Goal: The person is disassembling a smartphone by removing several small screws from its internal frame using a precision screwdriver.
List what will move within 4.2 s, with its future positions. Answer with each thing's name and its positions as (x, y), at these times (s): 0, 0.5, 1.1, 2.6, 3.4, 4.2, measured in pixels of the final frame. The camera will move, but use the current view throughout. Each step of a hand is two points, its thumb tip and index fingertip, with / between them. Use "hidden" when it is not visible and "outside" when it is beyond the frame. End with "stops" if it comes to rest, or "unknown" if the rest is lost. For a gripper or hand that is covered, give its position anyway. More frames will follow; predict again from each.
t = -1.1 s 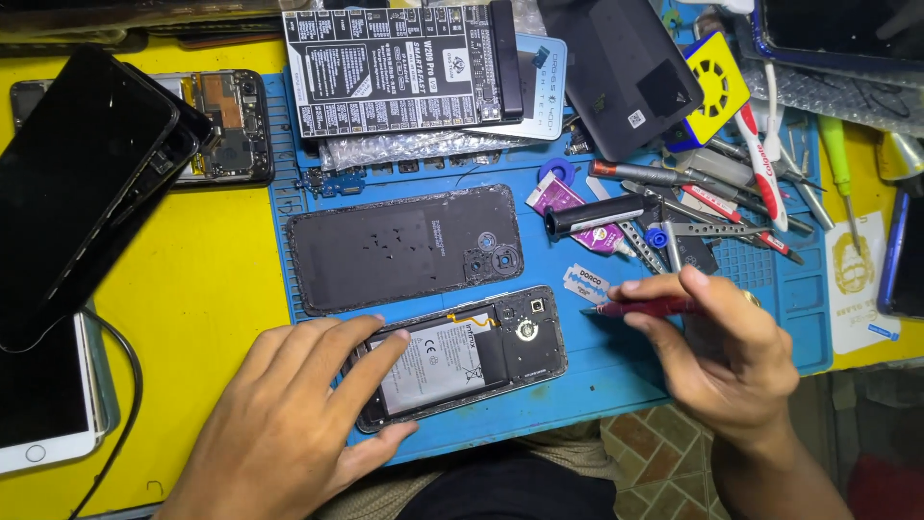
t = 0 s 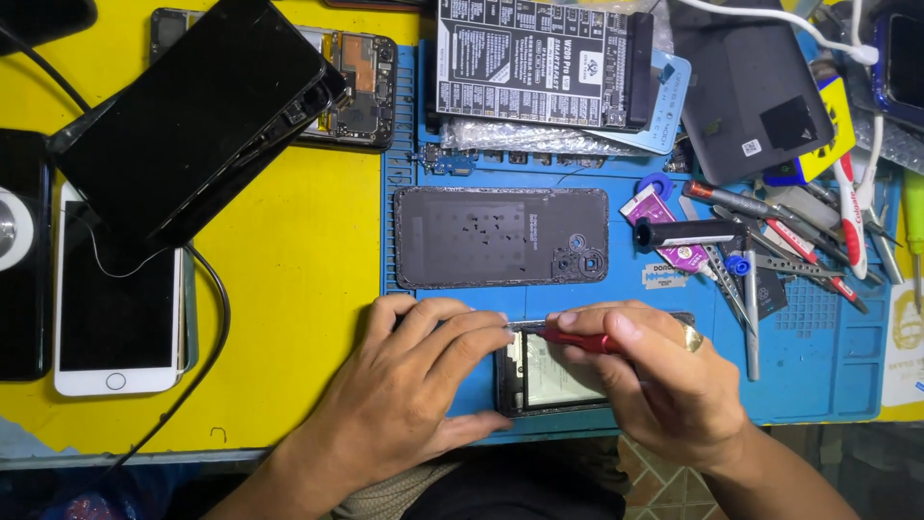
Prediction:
red precision screwdriver: (575, 338) (547, 337) (590, 330) (635, 351) (674, 312) (681, 312)
opened smartphone with exposed battery: (585, 370) (579, 370) (609, 370) (618, 372) stops
left hand: (508, 422)/(505, 336) (511, 416)/(481, 364) (532, 414)/(516, 360) (568, 331)/(549, 347) (570, 346)/(560, 321) (559, 346)/(552, 314)
right hand: (595, 351)/(617, 317) (574, 360)/(558, 348) (622, 357)/(605, 337) (673, 375)/(660, 371) (661, 328)/(723, 284) (663, 325)/(731, 278)

